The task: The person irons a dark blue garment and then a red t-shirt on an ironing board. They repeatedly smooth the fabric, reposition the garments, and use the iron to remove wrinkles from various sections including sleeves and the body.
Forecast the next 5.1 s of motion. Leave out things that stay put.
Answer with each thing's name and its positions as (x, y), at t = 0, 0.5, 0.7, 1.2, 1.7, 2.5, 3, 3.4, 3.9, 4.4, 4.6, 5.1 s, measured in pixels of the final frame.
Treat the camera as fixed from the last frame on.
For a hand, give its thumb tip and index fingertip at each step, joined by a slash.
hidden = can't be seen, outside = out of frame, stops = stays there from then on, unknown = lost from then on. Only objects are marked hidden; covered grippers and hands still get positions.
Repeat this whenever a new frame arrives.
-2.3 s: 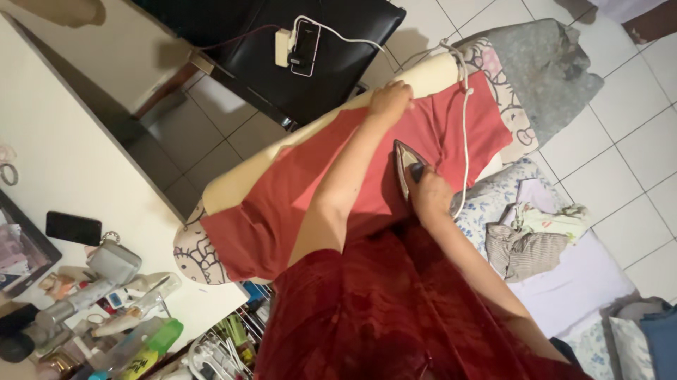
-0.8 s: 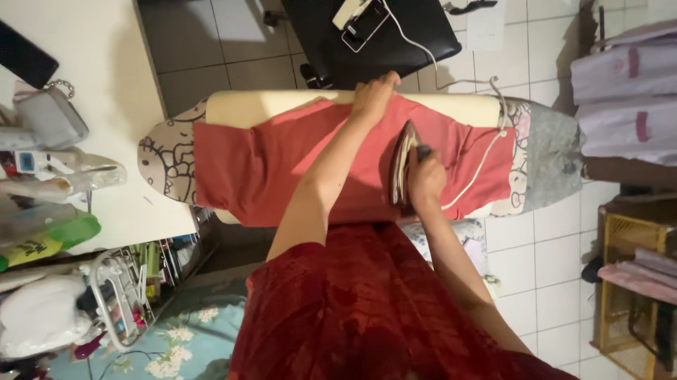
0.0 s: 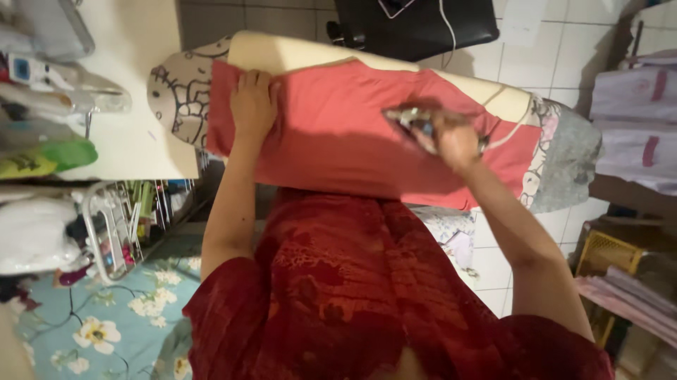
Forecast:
clothes iron with white cord: (432, 129) (393, 93) (374, 86) (319, 88) (489, 157) (449, 162) (430, 106) (389, 131) (346, 148) (321, 165) (314, 147) (361, 101)
red t-shirt: (360, 132) (367, 149) (363, 152) (354, 157) (372, 148) (386, 139) (379, 142) (362, 131) (364, 151) (370, 133) (378, 133) (398, 137)
left hand: (278, 83)/(268, 78) (273, 85)/(270, 83) (270, 88)/(266, 85) (258, 90)/(253, 92) (259, 89)/(255, 86) (441, 87)/(439, 77) (353, 75)/(339, 62) (301, 76)/(293, 71) (257, 109)/(248, 98) (256, 89)/(244, 82) (257, 87)/(244, 81) (252, 82)/(247, 80)
right hand: (418, 127)/(431, 115) (388, 99)/(404, 85) (369, 93)/(382, 76) (314, 94)/(327, 76) (476, 158)/(496, 148) (435, 166)/(444, 152) (409, 112)/(429, 103) (377, 134)/(380, 120) (334, 157)/(341, 137) (310, 169)/(324, 155) (305, 150)/(320, 141) (354, 99)/(372, 95)

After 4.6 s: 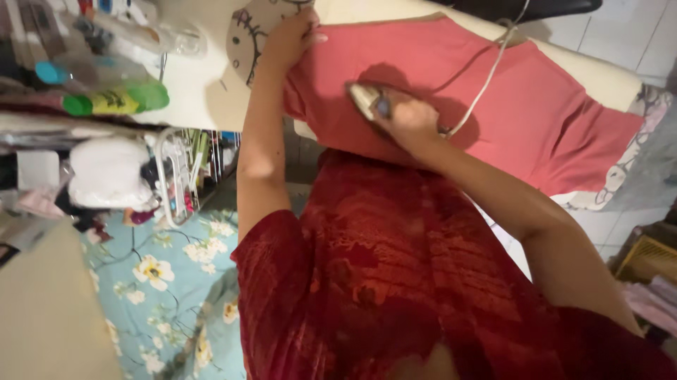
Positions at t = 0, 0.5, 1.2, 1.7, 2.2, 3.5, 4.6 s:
clothes iron with white cord: (389, 111) (438, 64) (566, 125) (552, 99) (442, 46) (645, 168) (645, 168)
red t-shirt: (450, 103) (470, 110) (474, 98) (448, 102) (439, 110) (482, 104) (469, 59)
left hand: (325, 37)/(312, 28) (322, 29)/(315, 27) (340, 13)/(323, 14) (378, 21)/(369, 12) (363, 12)/(359, 7) (336, 62)/(327, 53) outside
right hand: (371, 113)/(387, 106) (432, 62)/(453, 58) (577, 108)/(578, 124) (557, 75)/(570, 91) (421, 46)/(439, 31) (542, 123)/(599, 87) (659, 34)/outside

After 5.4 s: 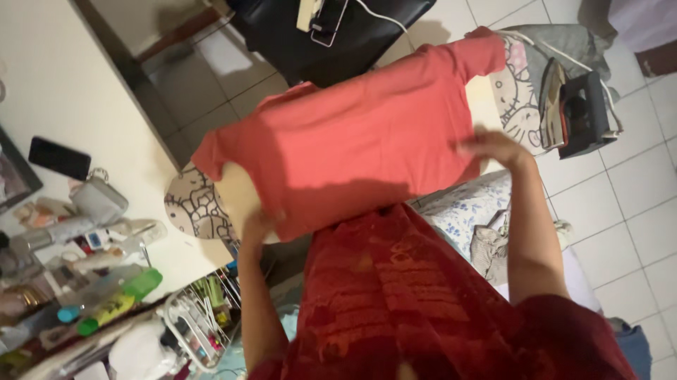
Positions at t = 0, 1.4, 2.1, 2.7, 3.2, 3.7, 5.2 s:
clothes iron with white cord: (575, 110) (453, 136) (455, 94) (445, 100) (463, 202) (437, 175) (369, 209)
red t-shirt: (360, 142) (352, 129) (365, 138) (361, 175) (361, 175) (367, 181) (357, 180)
left hand: (279, 211)/(271, 214) (464, 66)/(455, 55) (505, 38)/(496, 38) (357, 123)/(351, 128) (252, 206)/(237, 214) (250, 180)/(250, 183) (252, 182)/(254, 190)
right hand: (464, 143)/(464, 139) (459, 128)/(470, 122) (452, 80)/(464, 83) (440, 89)/(458, 87) (446, 205)/(458, 196) (422, 180)/(433, 171) (353, 209)/(353, 204)

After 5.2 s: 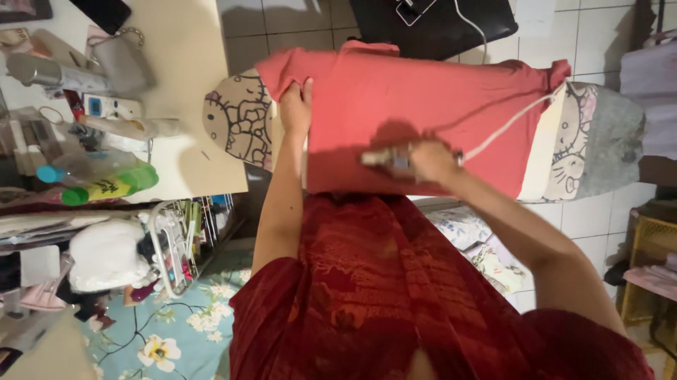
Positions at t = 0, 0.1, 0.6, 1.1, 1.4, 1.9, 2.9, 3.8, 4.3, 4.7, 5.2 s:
clothes iron with white cord: (408, 160) (402, 177) (363, 121) (357, 102) (363, 151) (353, 162) (521, 144) (530, 109) (489, 135) (469, 164) (430, 159)
red t-shirt: (418, 125) (417, 125) (422, 118) (429, 114) (430, 118) (437, 120) (438, 127) (421, 123) (422, 127) (434, 125) (444, 118)
left hand: (310, 80)/(304, 92) (311, 83)/(305, 95) (301, 69)/(297, 77) (332, 164)/(321, 152) (328, 185)/(322, 181) (323, 186)/(319, 184) (359, 158)/(350, 145) (316, 77)/(304, 74) (329, 110)/(312, 104) (343, 158)/(322, 142) (329, 162)/(317, 155)
right hand: (402, 151)/(400, 148) (389, 167)/(395, 166) (357, 114)/(370, 104) (349, 94)/(368, 96) (347, 149)/(360, 135) (337, 166)/(346, 148) (521, 122)/(530, 137) (516, 98)/(524, 90) (477, 119)/(489, 123) (451, 159)/(459, 156) (412, 164)/(430, 154)

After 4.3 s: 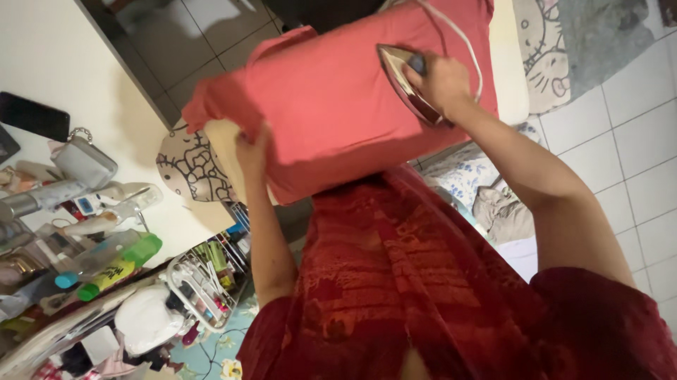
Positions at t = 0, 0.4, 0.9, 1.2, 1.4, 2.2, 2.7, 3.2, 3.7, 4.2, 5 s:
clothes iron with white cord: (418, 82) (408, 122) (372, 132) (441, 14) outside (470, 27) (524, 22) outside (592, 1) stops
red t-shirt: (360, 100) (364, 95) (374, 83) (361, 75) (353, 64) (352, 52) (373, 51) (363, 50) (352, 53) (343, 48) (339, 35)
left hand: (266, 126)/(253, 126) (296, 164)/(275, 157) (289, 173)/(279, 169) (271, 124)/(260, 120) (255, 84)/(258, 83) (221, 54)/(235, 63) (226, 58)/(238, 63) (273, 123)/(274, 123) (265, 123)/(279, 126) (215, 49)/(222, 45) (256, 100)/(235, 96)
right hand: (402, 70)/(421, 66) (390, 123)/(402, 115) (360, 143)/(375, 125) outside outside (472, 0)/(490, 13) outside/(549, 12) outside (462, 51)/(460, 53) outside (452, 39)/(456, 40)

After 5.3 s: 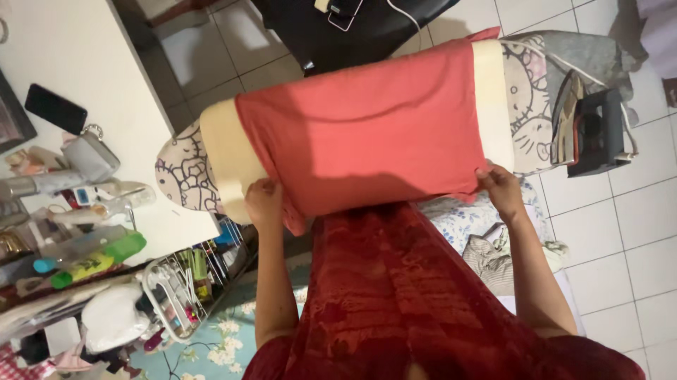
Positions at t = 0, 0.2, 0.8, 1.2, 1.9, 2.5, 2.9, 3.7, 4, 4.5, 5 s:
clothes iron with white cord: (588, 129) (588, 129) (588, 129) (588, 129) (588, 129) (520, 74) (487, 48) (439, 76) (465, 173) (405, 97) (399, 104)
red t-shirt: (368, 135) (361, 139) (364, 157) (374, 165) (369, 127) (362, 125) (364, 108) (356, 130) (366, 140) (361, 135) (356, 135)
left hand: (276, 184)/(268, 183) (250, 192)/(247, 187) (269, 252)/(269, 249) (267, 262)/(263, 252) (389, 209)/(385, 190) (482, 168)/(503, 157) (485, 185)/(494, 179) (395, 192)/(399, 185) (398, 207)/(403, 202) (254, 136)/(239, 144) (256, 135)/(253, 140)
right hand: (477, 171)/(477, 175) (483, 181)/(483, 184) (490, 226)/(498, 221) (511, 223)/(516, 229) (617, 96)/(659, 96) (508, 55)/(532, 60) (481, 31)/(496, 42) (427, 71)/(446, 67) (453, 174)/(463, 167) (395, 93)/(412, 83) (391, 81)/(406, 84)

